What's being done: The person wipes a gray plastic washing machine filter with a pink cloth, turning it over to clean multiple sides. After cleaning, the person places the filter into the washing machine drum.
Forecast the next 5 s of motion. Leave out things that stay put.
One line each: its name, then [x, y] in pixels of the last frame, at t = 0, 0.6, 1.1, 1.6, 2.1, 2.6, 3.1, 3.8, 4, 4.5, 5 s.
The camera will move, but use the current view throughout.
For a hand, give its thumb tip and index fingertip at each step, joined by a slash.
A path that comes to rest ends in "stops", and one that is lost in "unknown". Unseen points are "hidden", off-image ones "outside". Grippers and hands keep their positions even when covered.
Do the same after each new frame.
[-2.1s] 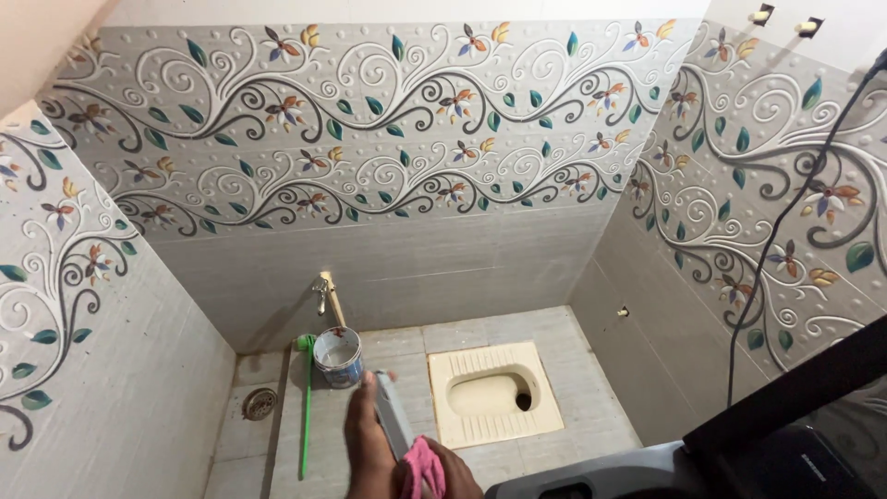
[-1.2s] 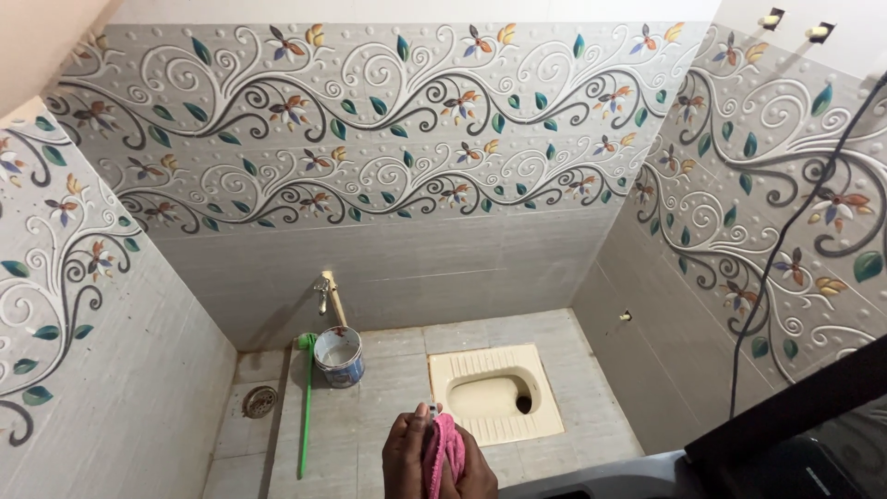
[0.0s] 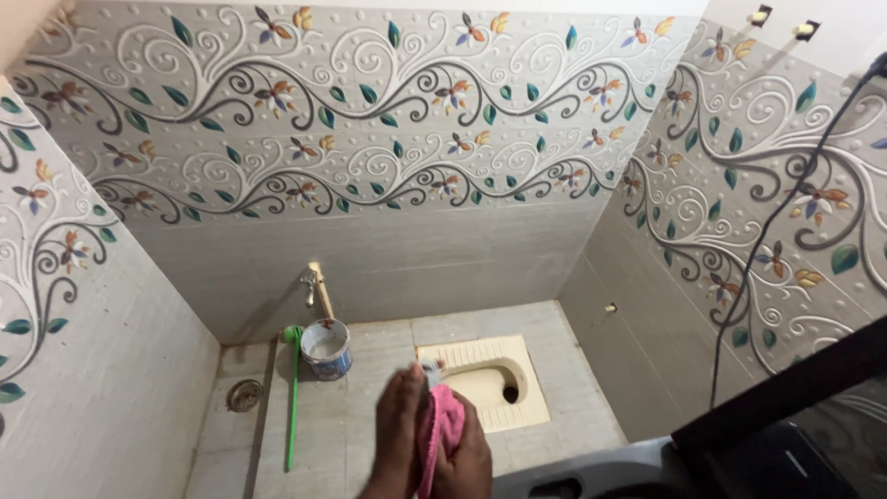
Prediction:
gray plastic washing machine filter: [430, 385] [420, 398] [415, 400] [409, 402] [431, 385] [415, 382] [418, 410] [444, 395] [452, 390] [423, 410] [436, 412]
pink cloth: [441, 427] [431, 443] [427, 387] [430, 468] [447, 411] [426, 418] [455, 481] [470, 424] [462, 429] [452, 481] [465, 496]
left hand: [411, 371]/[427, 389] [391, 358]/[430, 359] [401, 366]/[444, 348] [360, 350]/[407, 338] [411, 385]/[452, 384] [392, 375]/[440, 357] [362, 362]/[407, 350] [436, 397]/[468, 399] [427, 396]/[455, 392] [383, 366]/[414, 360] [400, 364]/[409, 357]
right hand: [431, 427]/[453, 397] [422, 463]/[444, 404] [423, 404]/[436, 349] [425, 461]/[435, 415] [446, 405]/[463, 370] [419, 433]/[444, 370] [443, 487]/[464, 434] [453, 414]/[489, 379] [440, 428]/[482, 373] [442, 494]/[464, 428] [483, 495]/[482, 460]

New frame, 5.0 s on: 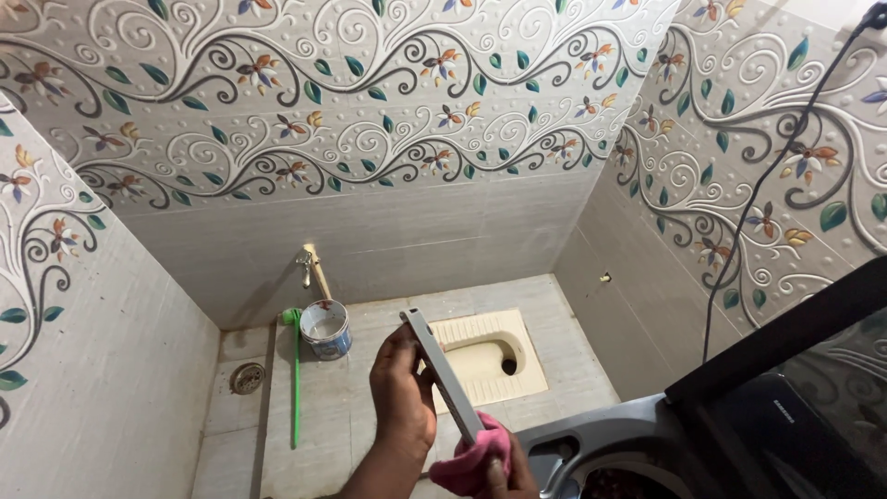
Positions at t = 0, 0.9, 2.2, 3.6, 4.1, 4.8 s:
gray plastic washing machine filter: [443, 377] hidden [451, 445] [447, 446] [441, 430] [425, 387]
pink cloth: [474, 457] [513, 377] [469, 402] [460, 383] [471, 383] [449, 448]
left hand: [406, 332]/[415, 326] [467, 367]/[512, 371] [457, 353]/[484, 353] [431, 348]/[466, 340] [449, 355]/[462, 328] [381, 318]/[419, 302]
right hand: [492, 456]/[489, 424] [493, 396]/[504, 355] [463, 401]/[473, 363] [454, 393]/[464, 360] [477, 388]/[474, 363] [447, 467]/[439, 444]

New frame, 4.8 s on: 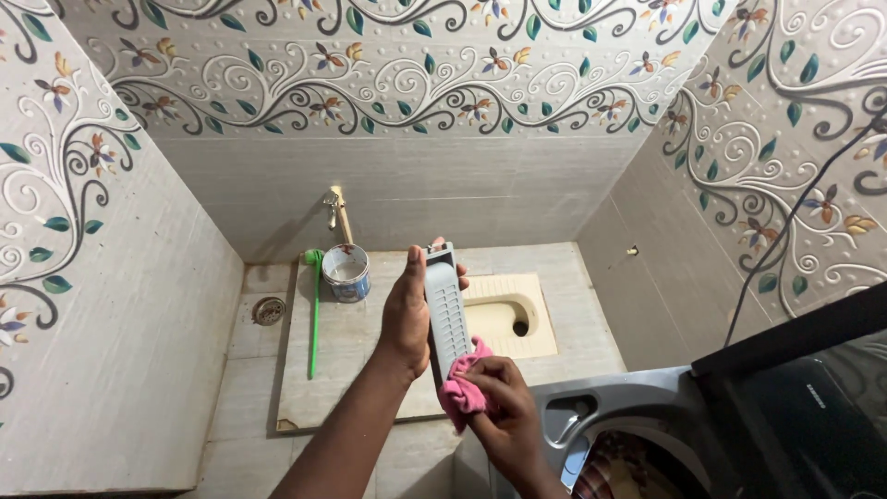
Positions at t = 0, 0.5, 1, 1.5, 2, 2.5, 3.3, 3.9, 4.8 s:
gray plastic washing machine filter: [448, 326] [464, 357] [453, 339] [481, 359] [464, 337] [496, 403] [494, 355] [472, 347] [490, 353]
pink cloth: [466, 385] [478, 320] [527, 385] [550, 351] [481, 398] [508, 342] [496, 449] [518, 441] [517, 431]
left hand: [411, 253]/[447, 244] [429, 271]/[472, 283] [395, 266]/[440, 270] [441, 278]/[485, 290] [438, 268]/[473, 272] [487, 319]/[519, 318] [459, 285]/[486, 298] [440, 305]/[482, 307] [449, 319]/[486, 330]
right hand: [462, 403]/[456, 381] [483, 349]/[471, 316] [539, 389]/[535, 354] [574, 346]/[576, 331] [485, 413]/[476, 396] [508, 356]/[515, 327] [530, 402]/[512, 393] [559, 391]/[524, 387] [562, 385]/[526, 388]

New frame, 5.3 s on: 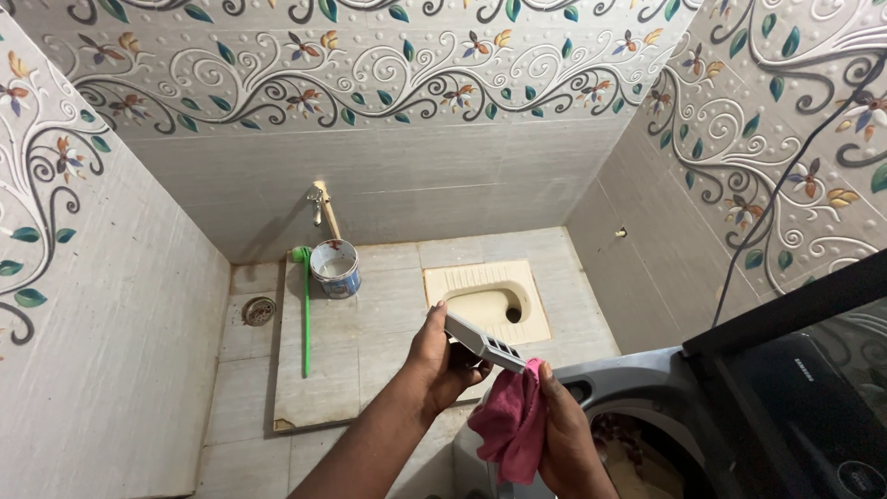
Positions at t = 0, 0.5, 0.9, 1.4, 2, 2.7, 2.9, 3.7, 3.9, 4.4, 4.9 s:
gray plastic washing machine filter: [482, 342] [482, 355] [500, 352] [496, 357] [496, 354] [496, 354] [496, 354] [478, 360] [468, 376] [466, 395] [472, 387]
pink cloth: [510, 420] [541, 411] [543, 379] [537, 372] [532, 372] [535, 368] [535, 366] [546, 367] [549, 370] [551, 386] [558, 395]
left hand: [440, 303]/[476, 316] [487, 308]/[496, 284] [521, 332]/[525, 292] [520, 332]/[519, 296] [520, 333]/[522, 299] [520, 336]/[524, 301] [520, 335]/[523, 299] [487, 298]/[496, 285] [448, 280]/[460, 278] [436, 280]/[456, 298] [419, 284]/[437, 294]
right hand: [552, 369]/[516, 370] [549, 348]/[515, 338] [534, 329]/[525, 327] [530, 328]/[524, 329] [531, 328]/[523, 327] [533, 331]/[526, 330] [531, 327]/[526, 326] [538, 318]/[534, 323] [557, 313]/[550, 322] [573, 324]/[537, 321] [586, 338]/[557, 326]

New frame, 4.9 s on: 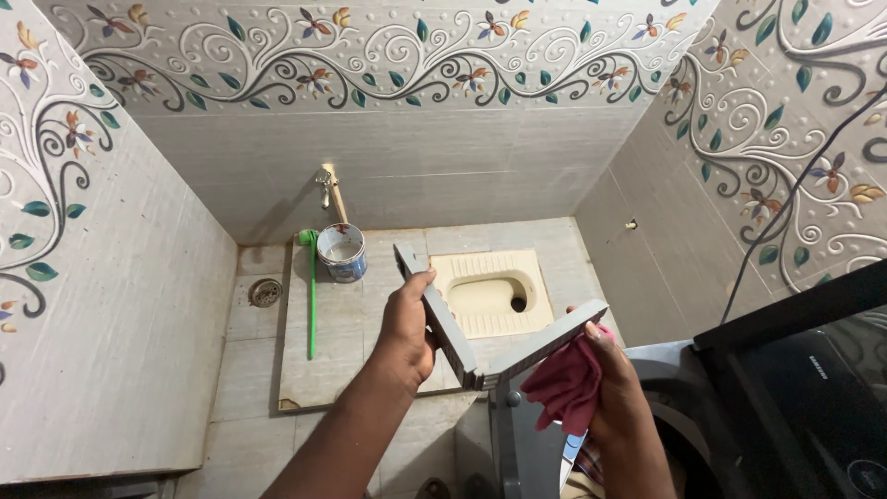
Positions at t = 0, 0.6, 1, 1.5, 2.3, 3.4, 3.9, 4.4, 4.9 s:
gray plastic washing machine filter: [478, 374] [490, 359] [494, 351] [518, 333] [555, 309] [482, 297] [454, 310] [458, 312] [469, 312]
pink cloth: [564, 384] [568, 385] [568, 386] [610, 385] [629, 398] [627, 426] [546, 429] [544, 431] [586, 440]
left hand: [427, 270]/[445, 281] [428, 272]/[432, 277] [433, 272]/[432, 275] [441, 250]/[437, 257] [439, 249]/[396, 227] [438, 258]/[472, 258] [408, 244]/[483, 245] [412, 248]/[476, 236] [418, 265]/[504, 243]
right hand: [594, 328]/[564, 316] [599, 329]/[567, 329] [600, 331]/[566, 335] [650, 329]/[624, 323] [694, 339]/[630, 328] [580, 393]/[635, 393] [509, 466]/[518, 430] [521, 473]/[518, 443] [550, 416]/[593, 398]

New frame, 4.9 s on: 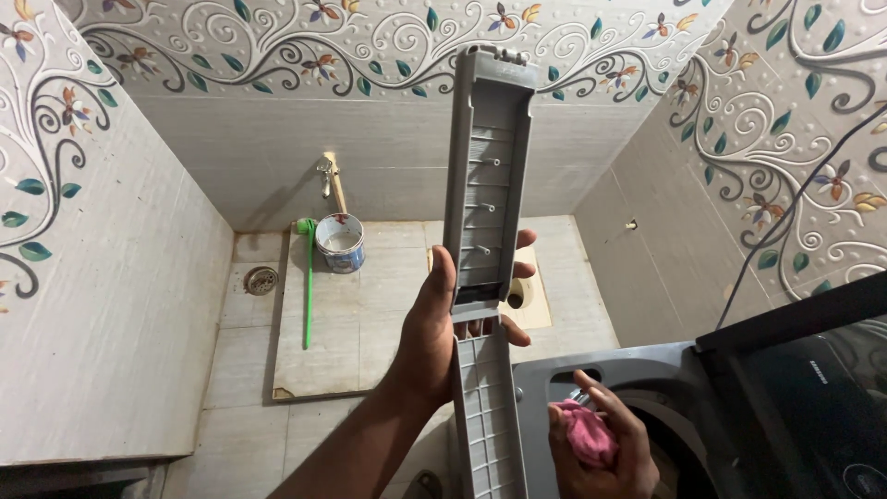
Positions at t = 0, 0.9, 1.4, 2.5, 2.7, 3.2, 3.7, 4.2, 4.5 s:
gray plastic washing machine filter: [478, 298] [489, 298] [461, 293] [504, 320] [501, 321] [500, 320] [490, 318] [499, 321] [499, 337]
pink cloth: [586, 431] [511, 371] [484, 411] [535, 441] [538, 442] [545, 444] [538, 441] [607, 275] [538, 221]
left hand: [429, 248]/[514, 231] [442, 250]/[517, 251] [416, 236]/[482, 231] [460, 279]/[532, 259] [462, 275]/[530, 261] [452, 269]/[531, 268] [441, 257]/[527, 271] [468, 271]/[521, 301] [483, 275]/[526, 305]
right hand: [551, 407]/[594, 390] [504, 376]/[516, 333] [477, 424]/[468, 376] [505, 433]/[505, 426] [507, 431]/[506, 432] [517, 434]/[517, 441] [504, 428]/[512, 423] [650, 293]/[682, 236] [540, 240]/[560, 204]

